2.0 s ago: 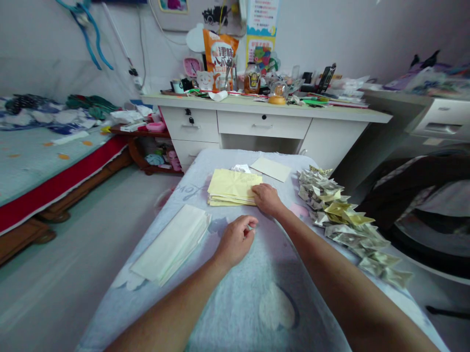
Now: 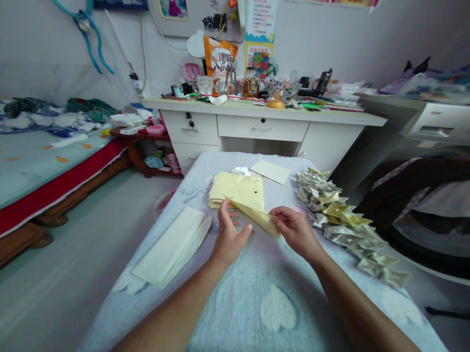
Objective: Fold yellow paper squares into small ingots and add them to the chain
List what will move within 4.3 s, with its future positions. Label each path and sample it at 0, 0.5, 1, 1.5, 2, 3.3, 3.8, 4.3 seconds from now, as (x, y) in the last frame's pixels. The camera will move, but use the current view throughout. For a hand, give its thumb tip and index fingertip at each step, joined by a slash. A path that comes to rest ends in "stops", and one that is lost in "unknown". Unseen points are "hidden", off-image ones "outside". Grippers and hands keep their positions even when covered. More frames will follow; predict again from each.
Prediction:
yellow paper square: (256, 216) (267, 228) (266, 237) (268, 240) (269, 227) (264, 233) (265, 234) (267, 227)
left hand: (249, 225)/(229, 200) (244, 219)/(227, 202) (237, 224)/(239, 210) (239, 224)/(241, 216) (240, 214)/(250, 219) (248, 237)/(256, 232) (248, 238)/(257, 232) (249, 229)/(254, 225)
right hand: (272, 218)/(269, 219) (289, 218)/(287, 211) (290, 226)/(283, 222) (281, 242)/(275, 237) (282, 231)/(273, 231) (281, 232)/(279, 211) (281, 234)/(278, 212) (282, 228)/(282, 225)

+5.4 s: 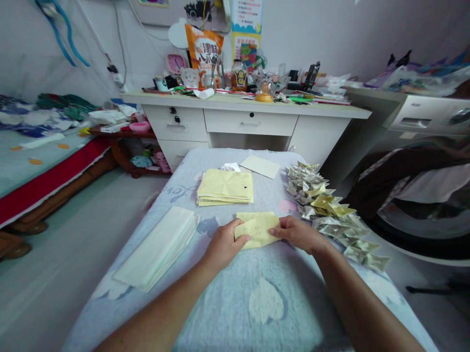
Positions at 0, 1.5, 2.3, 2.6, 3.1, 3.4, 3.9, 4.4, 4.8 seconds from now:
left hand: (248, 236)/(248, 232) (241, 230)/(245, 223) (241, 228)/(245, 222) (241, 228)/(245, 221) (241, 228)/(245, 222) (241, 230)/(250, 224) (249, 236)/(250, 223) (243, 239)/(248, 222) (238, 242)/(246, 222)
right hand: (268, 232)/(270, 240) (275, 229)/(272, 230) (275, 227)/(272, 228) (275, 227)/(272, 227) (276, 227)/(272, 228) (273, 226)/(265, 227) (257, 232)/(265, 227) (248, 236)/(263, 224) (267, 237)/(270, 208)

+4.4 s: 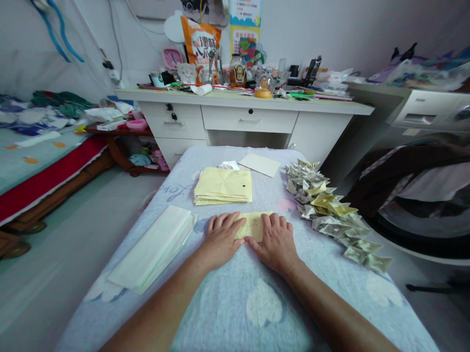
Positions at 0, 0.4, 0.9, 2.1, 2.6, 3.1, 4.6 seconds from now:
yellow paper square: (253, 226) (255, 227) (256, 227) (257, 227) (257, 251) (252, 233) (252, 224)
left hand: (242, 239)/(246, 222) (237, 242)/(245, 222) (234, 242)/(244, 221) (248, 229)/(252, 233) (250, 230)/(250, 234) (241, 219)/(238, 225) (236, 224)/(235, 216)
right hand: (247, 236)/(262, 223) (266, 237)/(270, 207) (282, 237)/(272, 210) (270, 227)/(271, 226) (268, 230)/(268, 234) (268, 230)/(267, 215) (240, 260)/(238, 239)

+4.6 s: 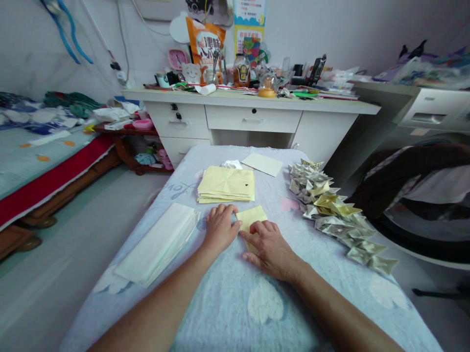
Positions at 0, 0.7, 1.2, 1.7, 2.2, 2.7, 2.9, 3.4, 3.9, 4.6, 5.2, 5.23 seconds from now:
left hand: (238, 222)/(237, 214) (237, 221)/(237, 215) (236, 214)/(236, 211) (236, 219)/(240, 218) (240, 233)/(246, 233) (241, 236)/(246, 237) (240, 237)/(246, 238) (245, 239)/(246, 241) (246, 237)/(244, 240) stops
right hand: (242, 258)/(240, 237) (260, 277)/(251, 266) (256, 266)/(249, 230) (256, 253)/(245, 249) (257, 254)/(252, 257) (261, 248)/(261, 249) (261, 245)/(263, 247) (262, 239)/(268, 246) (264, 239)/(269, 246) stops

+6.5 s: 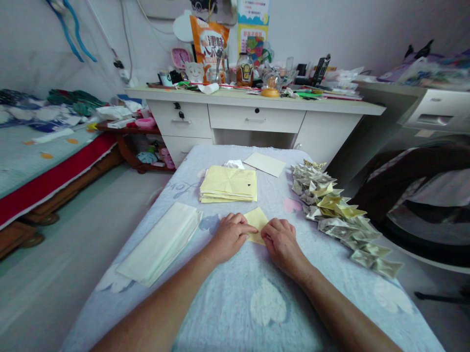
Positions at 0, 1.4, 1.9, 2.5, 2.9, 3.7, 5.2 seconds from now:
left hand: (247, 234)/(260, 232) (246, 235)/(252, 213) (248, 237)/(250, 203) (247, 231)/(244, 203) (246, 238)/(248, 203) (256, 254)/(257, 256) (250, 236)/(245, 243)
right hand: (266, 236)/(262, 238) (283, 250)/(268, 216) (263, 245)/(266, 223) (274, 223)/(284, 204) (271, 225)/(279, 204) (267, 237)/(264, 218) (268, 243)/(265, 244)

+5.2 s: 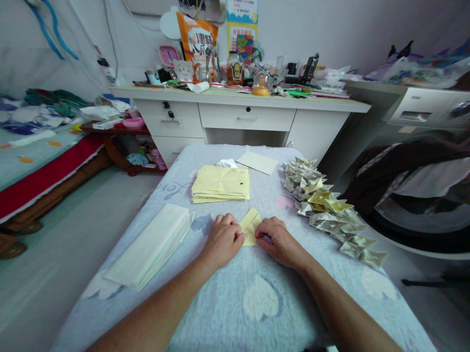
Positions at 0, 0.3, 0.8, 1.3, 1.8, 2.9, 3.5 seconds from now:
right hand: (261, 241)/(258, 241) (260, 240)/(257, 242) (277, 246)/(258, 239) (262, 242)/(255, 238) (260, 241)/(254, 237) (256, 239)/(248, 217) (256, 236)/(250, 212)

